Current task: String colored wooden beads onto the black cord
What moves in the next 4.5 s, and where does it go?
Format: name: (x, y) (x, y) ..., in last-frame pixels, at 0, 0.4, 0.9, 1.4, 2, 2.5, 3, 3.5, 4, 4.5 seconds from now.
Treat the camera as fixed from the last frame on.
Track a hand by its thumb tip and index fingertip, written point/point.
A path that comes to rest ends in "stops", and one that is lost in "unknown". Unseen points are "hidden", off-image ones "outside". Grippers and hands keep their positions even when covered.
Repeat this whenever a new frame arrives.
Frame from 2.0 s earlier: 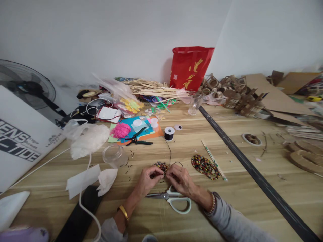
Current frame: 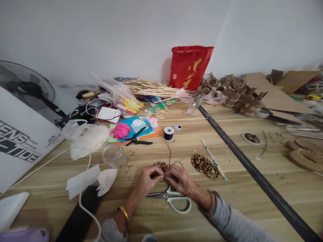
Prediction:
left hand: (164, 176)/(163, 178) (163, 176)/(163, 178) (165, 175)/(164, 179) (164, 175)/(163, 178) (164, 174)/(163, 178) (163, 174)/(163, 177) (163, 173)/(164, 177) (166, 173)/(169, 175) stops
right hand: (167, 177)/(167, 179) (166, 176)/(166, 179) (166, 177)/(165, 178) (166, 180)/(166, 177) (166, 176)/(165, 178) (167, 176)/(166, 178) (168, 171)/(167, 174) (169, 169)/(169, 172) stops

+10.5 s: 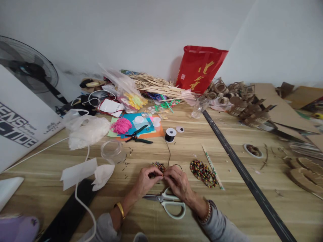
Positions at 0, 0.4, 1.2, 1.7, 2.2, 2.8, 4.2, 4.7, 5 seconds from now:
left hand: (162, 177)/(162, 178) (164, 177)/(163, 178) (164, 176)/(163, 180) (162, 176)/(163, 180) (161, 173)/(161, 178) (162, 176)/(162, 178) (158, 180)/(158, 184) (159, 177)/(160, 181) (158, 174)/(160, 176)

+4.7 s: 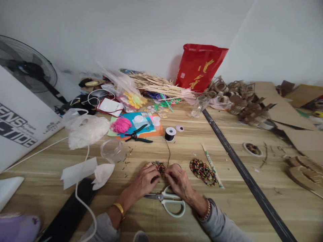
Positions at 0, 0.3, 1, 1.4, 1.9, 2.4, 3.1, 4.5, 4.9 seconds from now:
right hand: (167, 174)/(165, 177) (167, 174)/(165, 177) (165, 176)/(164, 179) (165, 176)/(164, 179) (165, 177)/(163, 180) (164, 178)/(162, 179) (164, 177)/(162, 176) (165, 177)/(163, 178) (164, 181)/(162, 176)

